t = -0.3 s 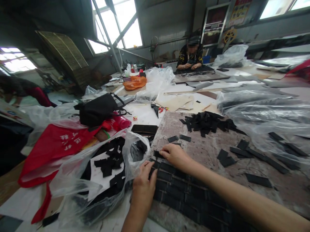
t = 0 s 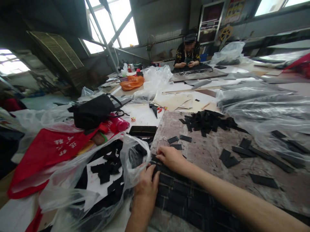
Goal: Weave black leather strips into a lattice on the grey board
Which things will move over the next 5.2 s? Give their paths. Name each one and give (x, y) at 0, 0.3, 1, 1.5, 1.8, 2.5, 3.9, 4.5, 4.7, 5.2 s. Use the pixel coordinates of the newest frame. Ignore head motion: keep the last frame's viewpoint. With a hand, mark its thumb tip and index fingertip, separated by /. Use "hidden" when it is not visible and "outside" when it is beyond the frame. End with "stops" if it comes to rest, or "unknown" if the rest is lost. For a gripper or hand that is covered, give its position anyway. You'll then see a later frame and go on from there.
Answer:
black leather strip: hidden hidden (178, 154) (169, 160) (171, 163) stops
black leather strip: (176, 147) (176, 147) (176, 147) (176, 147) (174, 147) (184, 166) stops
black leather strip: (173, 140) (173, 140) (173, 140) (173, 140) (172, 140) (200, 172) stops
black leather strip: (186, 138) (186, 138) (186, 138) (186, 138) (186, 138) (186, 138) (193, 140) (201, 150) (212, 166) (217, 176)
left hand: (155, 170)/(156, 166) (156, 169)/(156, 165) (156, 165)/(160, 159) (157, 165)/(160, 160) (160, 164)/(164, 158) (166, 164)/(171, 160) (174, 165)/(178, 158) (163, 163)/(168, 158) (164, 162)/(168, 157) (191, 170)/(197, 165)
right hand: (159, 156)/(158, 156) (159, 156)/(159, 155) (181, 158)/(178, 156) (172, 162)/(170, 159) (175, 145)/(171, 140) (187, 171)/(186, 164) (199, 153)/(196, 149) (208, 153)/(206, 149) (221, 171)/(217, 165) (230, 184)/(221, 174)

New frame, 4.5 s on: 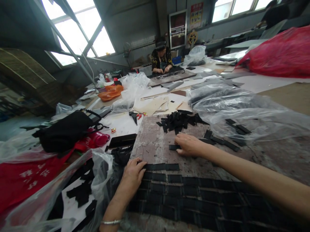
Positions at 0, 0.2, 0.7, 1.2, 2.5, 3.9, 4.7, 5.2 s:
black leather strip: (174, 148) (182, 160) (187, 168) (186, 171) stops
black leather strip: (193, 148) (193, 148) (193, 148) (193, 148) (193, 148) (214, 163) (222, 175) (222, 175)
left hand: (142, 168)/(147, 162) (142, 168)/(146, 161) (166, 169)/(171, 162) (167, 169)/(171, 163) (167, 167)/(173, 163) (200, 175)/(205, 172) (214, 176)/(217, 172) (214, 175)/(217, 170)
right hand: (179, 150)/(177, 146) (188, 163)/(185, 159) (195, 172)/(189, 166) (195, 159)/(192, 156) (206, 174)/(202, 169) (221, 171)/(219, 168) (247, 182)/(240, 175) (215, 150)/(211, 147)

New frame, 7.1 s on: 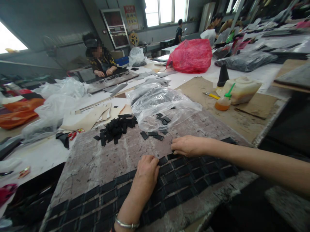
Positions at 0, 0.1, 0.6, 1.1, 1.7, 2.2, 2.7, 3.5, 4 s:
left hand: (157, 166)/(160, 164) (157, 165)/(160, 164) (158, 165)/(161, 162) (163, 163)/(166, 159) (163, 166)/(165, 160) (161, 169)/(163, 162) (157, 172)/(159, 165) (159, 173)/(160, 167) (158, 174)/(160, 170)
right hand: (176, 153)/(175, 154) (174, 154)/(174, 153) (179, 149)/(181, 154) (186, 151)/(181, 150) (194, 160)/(192, 156) (195, 160)/(192, 158) (191, 151)/(187, 150) (189, 147)/(190, 148) (186, 149)/(184, 148)

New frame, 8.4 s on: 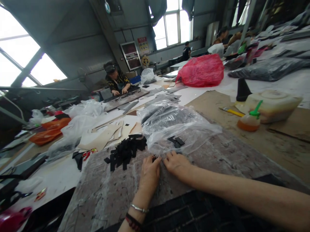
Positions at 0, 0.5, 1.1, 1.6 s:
left hand: (156, 164)/(161, 157) (156, 162)/(157, 162) (163, 146)/(165, 137) (164, 152)/(167, 147)
right hand: (168, 161)/(166, 162) (172, 162)/(171, 164) (181, 139)/(177, 138) (181, 153)/(178, 153)

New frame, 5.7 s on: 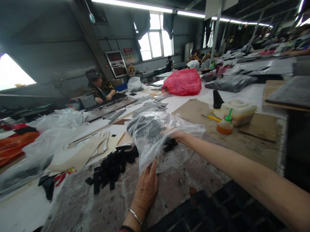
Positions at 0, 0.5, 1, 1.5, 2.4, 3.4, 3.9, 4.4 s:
clear plastic bag of strips: (156, 131) (161, 126) (159, 131) (161, 135) stops
bunch of black leather strips: hidden (171, 137) (173, 142) (154, 176) (162, 176) (159, 176) stops
left hand: (153, 174)/(156, 160) (146, 145)/(147, 142) (143, 150)/(145, 147) (134, 181)/(140, 171) (160, 185)/(162, 173) (199, 203)/(200, 197) (198, 203)/(199, 196) (183, 190)/(184, 182)
right hand: (159, 134)/(160, 133) (170, 136)/(167, 133) (170, 143)/(165, 140) (162, 187)/(149, 170) (184, 159)/(181, 160) (215, 183)/(212, 188) (206, 181)/(205, 179) (188, 177)/(187, 172)

